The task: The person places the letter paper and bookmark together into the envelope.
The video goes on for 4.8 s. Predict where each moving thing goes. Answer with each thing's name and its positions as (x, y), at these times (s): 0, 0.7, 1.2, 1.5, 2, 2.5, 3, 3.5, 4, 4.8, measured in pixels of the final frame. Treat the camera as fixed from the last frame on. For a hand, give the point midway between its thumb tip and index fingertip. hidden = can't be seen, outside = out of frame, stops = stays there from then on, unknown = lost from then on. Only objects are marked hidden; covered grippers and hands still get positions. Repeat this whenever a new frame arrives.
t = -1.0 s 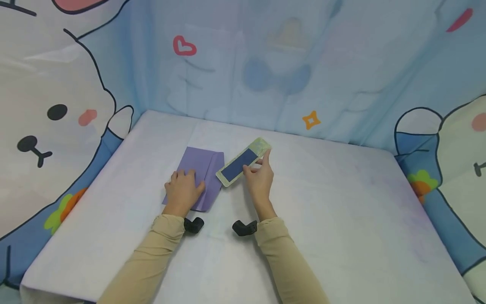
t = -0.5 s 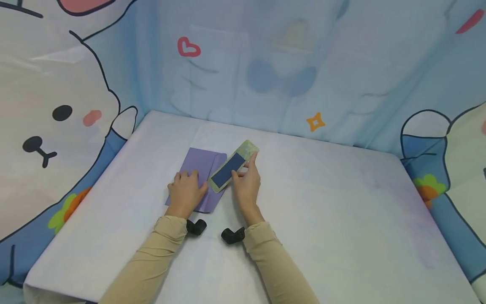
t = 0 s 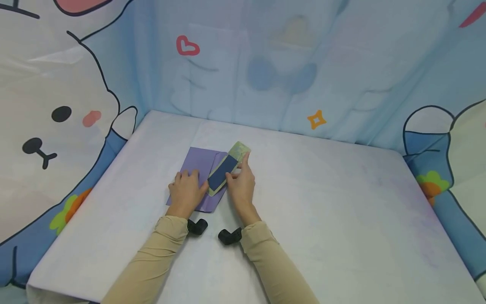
green letter paper with dark blue bookmark: (228, 169) (223, 173) (219, 176) (217, 176) (215, 178) (215, 178) (213, 178) (211, 177) (209, 181) hidden
right hand: (252, 162) (245, 164) (241, 168) (238, 169) (236, 171) (235, 171) (229, 175) (232, 169) (238, 154) (235, 175)

